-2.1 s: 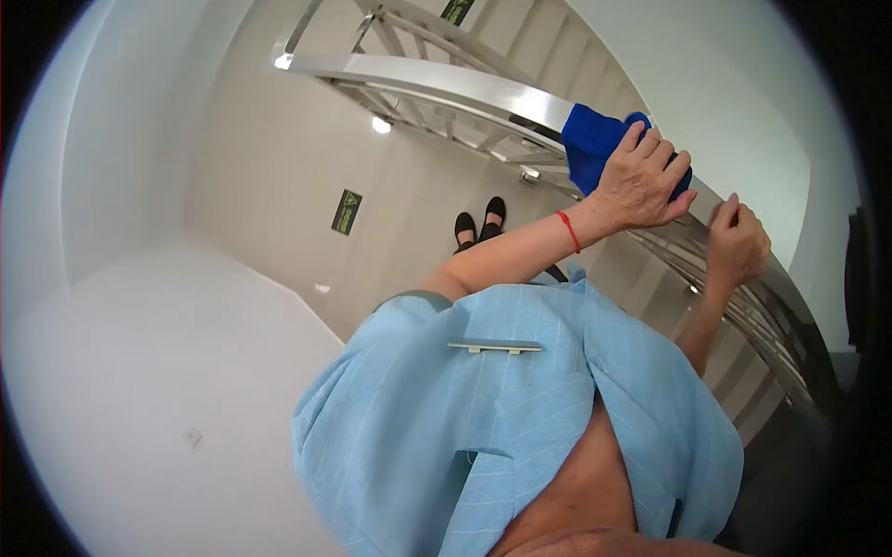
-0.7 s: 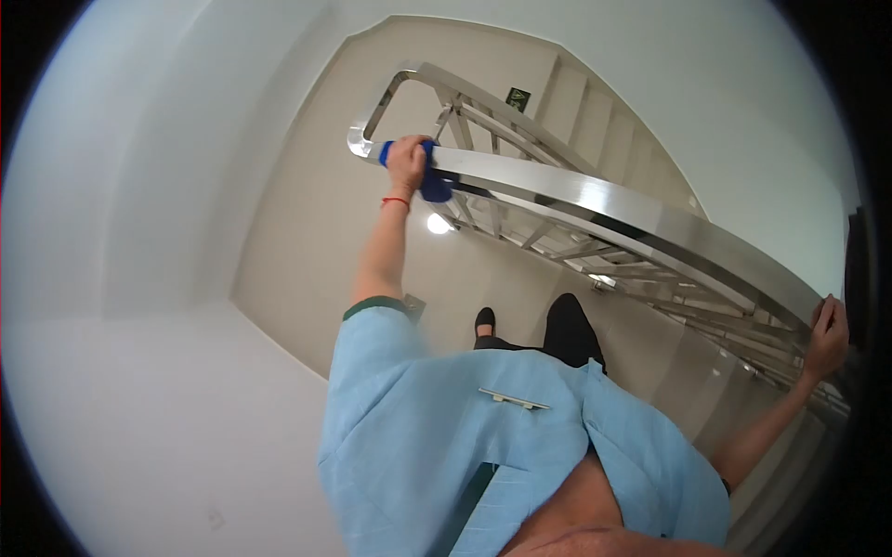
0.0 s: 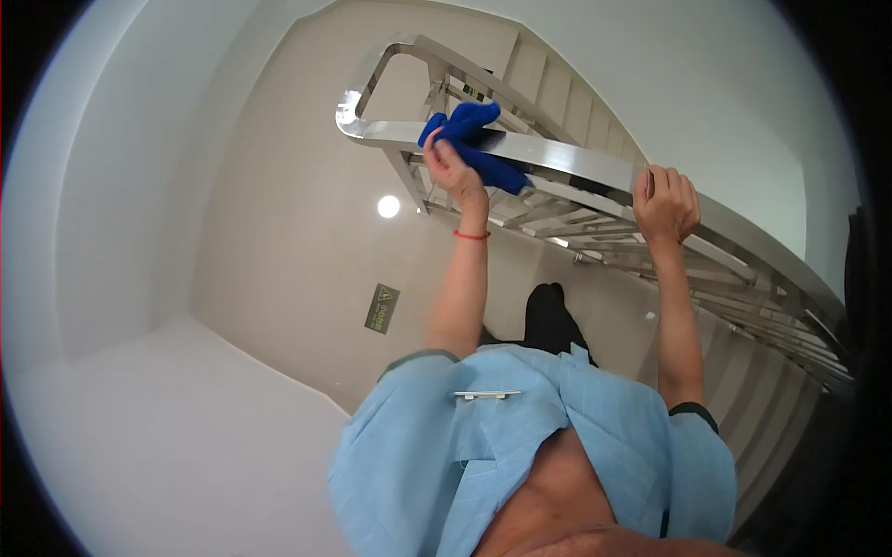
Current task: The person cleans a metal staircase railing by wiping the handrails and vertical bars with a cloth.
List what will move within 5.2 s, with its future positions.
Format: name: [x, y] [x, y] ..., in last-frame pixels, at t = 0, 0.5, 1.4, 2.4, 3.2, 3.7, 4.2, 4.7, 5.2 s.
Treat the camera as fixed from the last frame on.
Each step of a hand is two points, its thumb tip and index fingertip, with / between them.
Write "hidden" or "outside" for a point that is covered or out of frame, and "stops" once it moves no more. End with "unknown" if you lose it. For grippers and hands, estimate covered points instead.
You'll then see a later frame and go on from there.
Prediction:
blue cleaning cloth: [467, 141] [419, 172] [706, 258] [449, 182] [456, 190] [447, 168] [507, 210] [604, 295] [639, 325]
left hand: [438, 144]/[436, 132] [404, 165]/[407, 157] [724, 285]/[741, 267] [451, 185]/[456, 154] [447, 180]/[446, 159] [454, 158]/[443, 141] [497, 218]/[505, 197] [616, 304]/[623, 295] [637, 278]/[632, 275]
right hand: [645, 174]/[653, 173] [649, 176]/[657, 176] [693, 214]/[704, 208] [742, 212]/[740, 224] [722, 231]/[723, 229] [655, 258]/[658, 250] [632, 257]/[629, 247] [601, 288]/[596, 284] [642, 316]/[643, 318]

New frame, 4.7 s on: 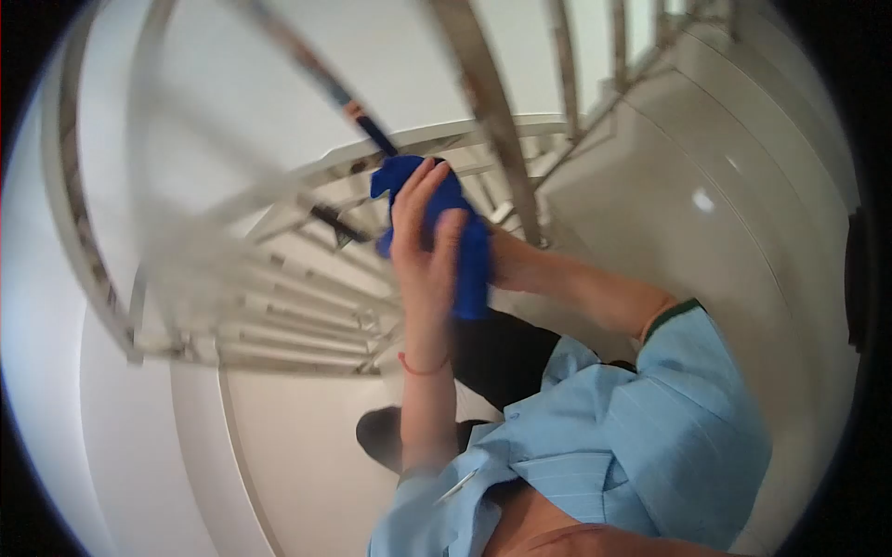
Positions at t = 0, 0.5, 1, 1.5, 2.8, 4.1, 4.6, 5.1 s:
blue cleaning cloth: [443, 230] [658, 184] [560, 199] [677, 71] outside [556, 11] [540, 60] hidden
left hand: [459, 206]/[445, 173] [390, 114]/[305, 131] [371, 108]/[379, 129] [371, 112]/[377, 126] [370, 119]/[370, 128] stops
right hand: [444, 230]/[431, 237] [639, 166]/[644, 164] [548, 152]/[554, 144] [647, 51]/[654, 49] outside [538, 8]/outside [488, 63]/[490, 36] unknown

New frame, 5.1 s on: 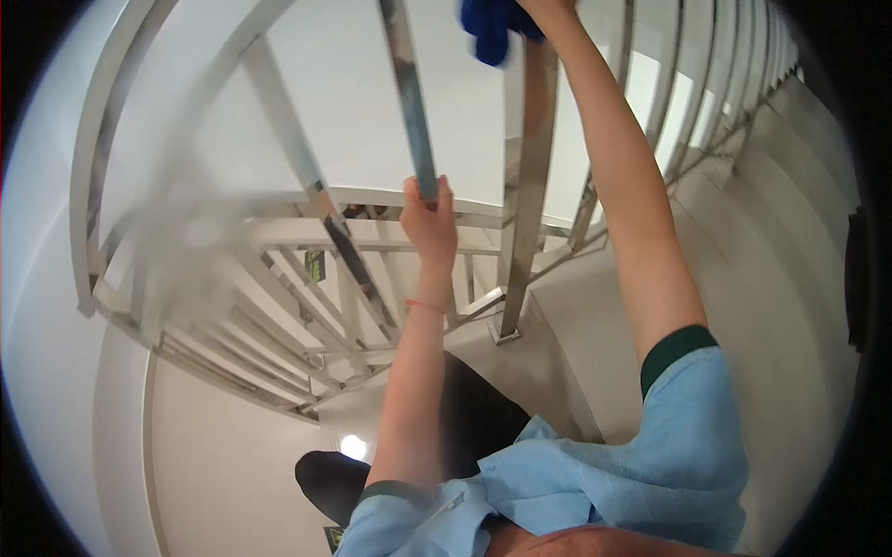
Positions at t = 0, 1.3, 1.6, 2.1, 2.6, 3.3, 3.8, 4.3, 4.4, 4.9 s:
blue cleaning cloth: hidden [403, 8] [411, 79] [461, 318] [500, 355] [424, 355] [492, 336] [455, 312] [456, 325] [406, 328]

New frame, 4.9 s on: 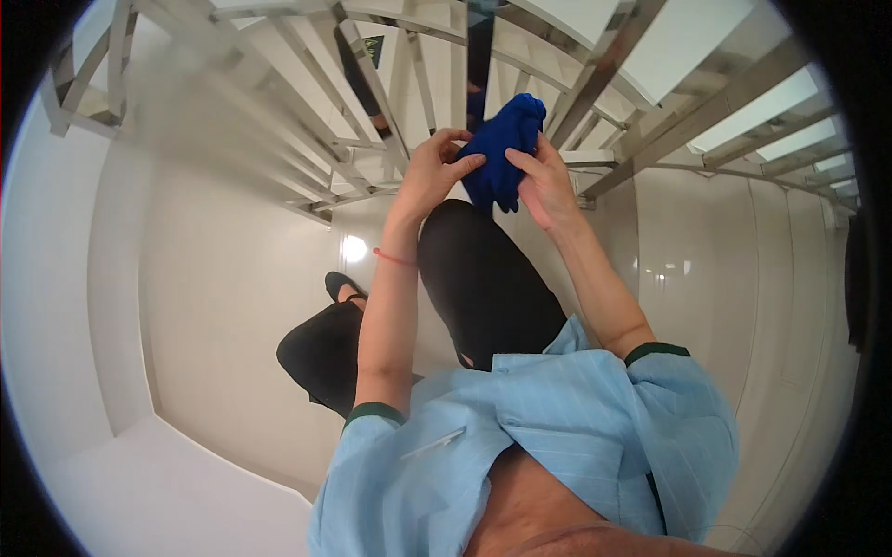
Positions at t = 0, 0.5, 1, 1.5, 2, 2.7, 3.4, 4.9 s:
blue cleaning cloth: [499, 150] [431, 172] [419, 175] [455, 174] [458, 183] [376, 185] [447, 170] [342, 203]
left hand: [481, 160]/[470, 140] [406, 171]/[399, 166] [442, 170]/[437, 154] [470, 187]/[480, 183] [487, 181]/[486, 179] [385, 175]/[379, 181] [472, 180]/[462, 178] [339, 206]/[336, 205]
right hand: [511, 148]/[507, 126] [474, 166]/[474, 151] [453, 105]/[458, 120] [452, 109]/[457, 115] [454, 107]/[457, 119] stops

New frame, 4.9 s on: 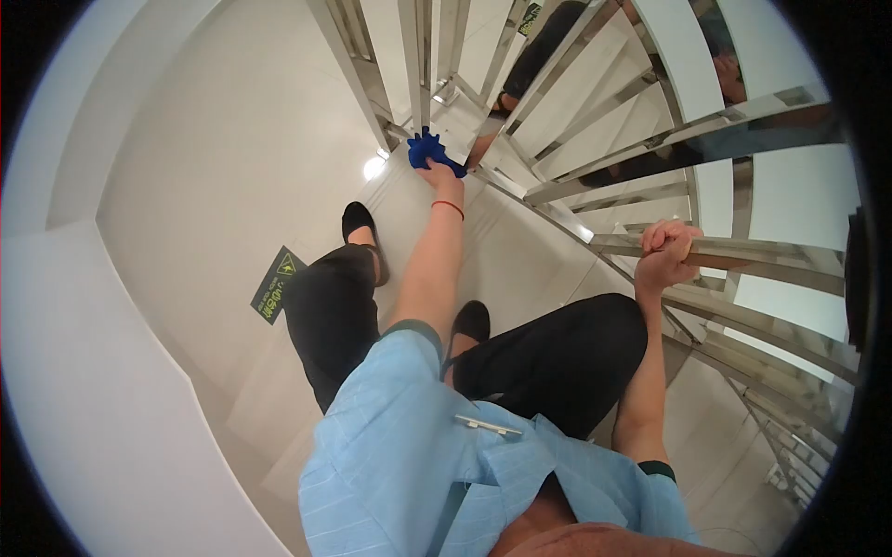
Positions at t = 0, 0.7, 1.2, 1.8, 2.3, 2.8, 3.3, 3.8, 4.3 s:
blue cleaning cloth: [431, 152] [386, 138] [497, 182] outside outside [457, 27] [442, 133] [459, 179] [622, 23]
left hand: [427, 154]/[422, 148] [395, 122]/[397, 126] [461, 168]/[489, 158] outside unknown
right hand: [686, 228]/[672, 236] [689, 231]/[676, 232] [682, 229]/[672, 234] [670, 221]/[654, 235] [667, 221]/[655, 231] [679, 226]/[674, 227] [686, 230]/[674, 232] [677, 228]/[670, 233] [663, 218]/[661, 229]

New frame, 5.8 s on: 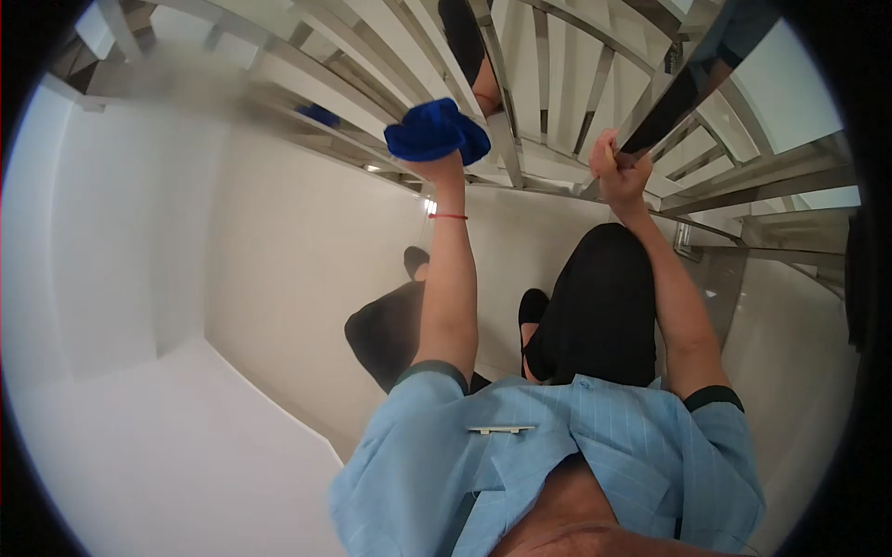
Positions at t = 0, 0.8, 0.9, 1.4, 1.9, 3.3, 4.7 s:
blue cleaning cloth: [436, 132] [479, 202] [452, 194] hidden outside [462, 217] [489, 266]
left hand: [438, 117]/[410, 116] [446, 189]/[448, 176] [406, 190]/[412, 165] unknown
right hand: [594, 142]/[597, 150] [591, 140]/[604, 151] [591, 140]/[604, 149] [597, 145]/[609, 150] [594, 146]/[601, 140] [620, 187]/[650, 147] [520, 260]/[470, 234]

